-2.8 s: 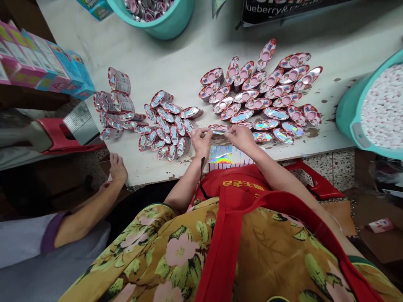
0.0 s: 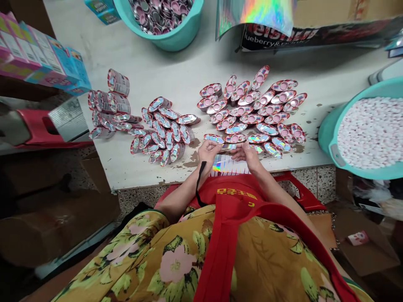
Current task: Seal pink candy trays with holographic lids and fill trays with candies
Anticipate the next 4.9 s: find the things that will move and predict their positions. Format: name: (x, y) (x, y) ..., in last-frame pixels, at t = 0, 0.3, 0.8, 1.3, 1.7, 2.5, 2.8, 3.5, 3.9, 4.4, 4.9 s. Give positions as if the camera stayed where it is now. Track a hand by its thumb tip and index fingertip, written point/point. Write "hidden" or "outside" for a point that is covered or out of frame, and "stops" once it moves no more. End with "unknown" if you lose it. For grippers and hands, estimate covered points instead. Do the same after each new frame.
white backing sheet of holographic lid stickers: (229, 165) (229, 165) (229, 165) (229, 165) (229, 165) (229, 165) (228, 161) (231, 168) (241, 168) stops
oval holographic lid: (228, 147) (232, 144) (233, 141) (229, 145) (229, 145) (235, 138) stops
oval holographic lid: hidden hidden hidden hidden hidden hidden hidden hidden (221, 154) (292, 140) (286, 135)
left hand: (223, 144)/(217, 146) (226, 141)/(222, 143) (222, 139)/(217, 141) (227, 143)/(221, 145) (226, 143)/(221, 145) (221, 139)/(219, 138) unknown
right hand: (243, 139)/(233, 148) (240, 142)/(241, 146) (246, 132)/(237, 134) (232, 144)/(237, 147) (233, 141)/(236, 145) (246, 137)/(248, 133) (224, 161)/(222, 156) (224, 157)/(223, 158) (230, 154)/(226, 152) (310, 142)/(286, 142) (290, 141)/(285, 143)

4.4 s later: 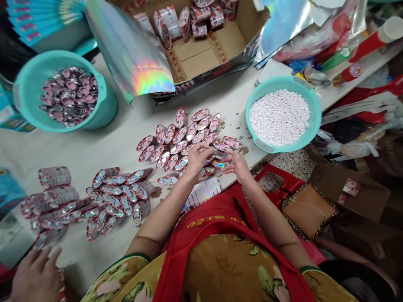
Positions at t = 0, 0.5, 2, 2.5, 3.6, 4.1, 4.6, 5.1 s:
white backing sheet of holographic lid stickers: (203, 193) (203, 193) (199, 197) (196, 198) (199, 195) stops
oval holographic lid: hidden hidden hidden hidden hidden (182, 169) (210, 151) (222, 143)
teal basin of white candies: (283, 115) (283, 115) (283, 115) (283, 115) (283, 115) (283, 115) (277, 124) (277, 116)
left hand: (216, 149)/(208, 151) (214, 143)/(214, 146) (179, 203)/(182, 197) (180, 205)/(181, 197) (180, 207)/(182, 203) (176, 172)/(172, 173) (204, 150)/(199, 151) (225, 140)/(217, 141)
right hand: (231, 149)/(223, 154) (227, 151)/(227, 153) (185, 191)/(187, 191) (184, 192)/(185, 192) (184, 188)/(184, 189) (240, 157)/(234, 161) (270, 152)/(278, 148) (293, 152)/(290, 147)

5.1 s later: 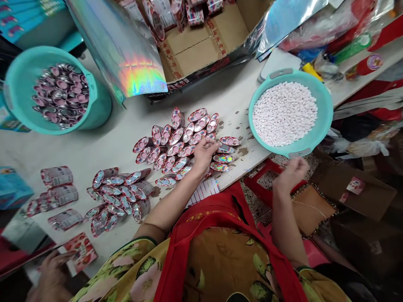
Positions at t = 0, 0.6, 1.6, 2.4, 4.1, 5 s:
white backing sheet of holographic lid stickers: (203, 190) (203, 190) (193, 194) (199, 191) (193, 193) (198, 192)
oval holographic lid: (219, 145) (230, 141) (228, 138) stops
left hand: (222, 142)/(214, 143) (220, 139)/(222, 141) (174, 197)/(169, 193) (173, 204)/(177, 196) (172, 194)/(170, 189) (167, 196)/(168, 193)
right hand: (295, 154)/(292, 148) (236, 142)/(236, 145) (202, 188)/(202, 187) (177, 191)/(178, 191) (200, 189)/(207, 181) (170, 195)/(173, 194)

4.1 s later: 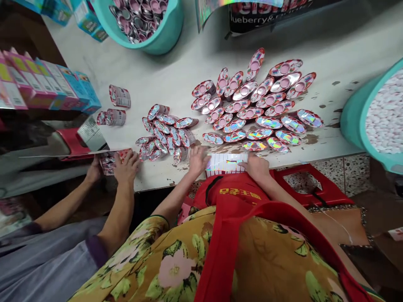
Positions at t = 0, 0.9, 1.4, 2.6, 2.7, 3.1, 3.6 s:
white backing sheet of holographic lid stickers: (227, 163) (233, 163) (233, 163) (239, 163) (239, 163) (239, 163) (232, 172)
left hand: (211, 155)/(210, 149) (207, 155)/(209, 153) (208, 174)/(208, 174) (240, 114)/(240, 118) (240, 115)/(239, 119) (236, 114)/(233, 116) (212, 162)/(212, 165)
right hand: (240, 162)/(249, 157) (211, 154)/(212, 154) (213, 151)/(213, 153) (260, 113)/(262, 113) (260, 113)/(263, 113) (266, 111)/(268, 112) (257, 170)/(263, 170)

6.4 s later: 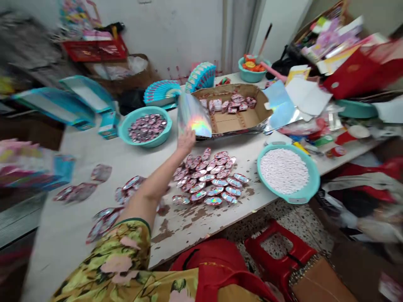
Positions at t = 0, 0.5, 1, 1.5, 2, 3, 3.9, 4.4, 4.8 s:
large holographic sheet: (194, 116) (197, 115) (190, 104) (192, 106) (246, 190) (282, 248) (278, 290) (269, 261) (251, 268)
left hand: (193, 138)/(195, 135) (200, 126)/(200, 133) (193, 114)/(196, 119) (184, 103)/(185, 104) (229, 239)/(236, 234) (271, 260)/(267, 234) outside/(292, 291) (287, 280)/(283, 279) (255, 258)/(250, 256)

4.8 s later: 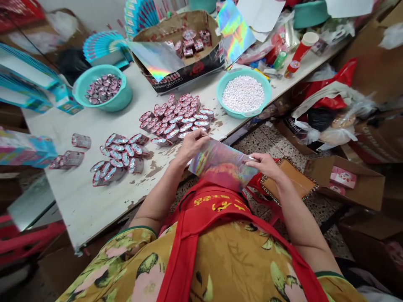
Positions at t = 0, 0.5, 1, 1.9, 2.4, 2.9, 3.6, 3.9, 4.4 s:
large holographic sheet: (222, 164) (215, 166) (181, 161) hidden hidden hidden hidden hidden hidden
bunch of pink oval candy trays: (176, 118) (176, 118) (176, 118) (184, 120) (183, 119) (192, 126) (193, 125) (196, 125) (198, 133)
left hand: (209, 138)/(207, 140) (183, 148)/(183, 148) (156, 163)/(157, 165) (154, 112)/(152, 112) (154, 104)/(155, 105) (172, 91)/(177, 96) (148, 111)/(155, 115) (161, 110)/(165, 112) (172, 169)/(174, 156)
right hand: (245, 163)/(244, 163) (243, 154)/(239, 152) (194, 146)/(195, 149) (185, 145)/(187, 148) (178, 93)/(178, 91) (186, 95)/(189, 97) (187, 101)/(190, 98) (187, 138)/(191, 141) (187, 157)/(186, 156)

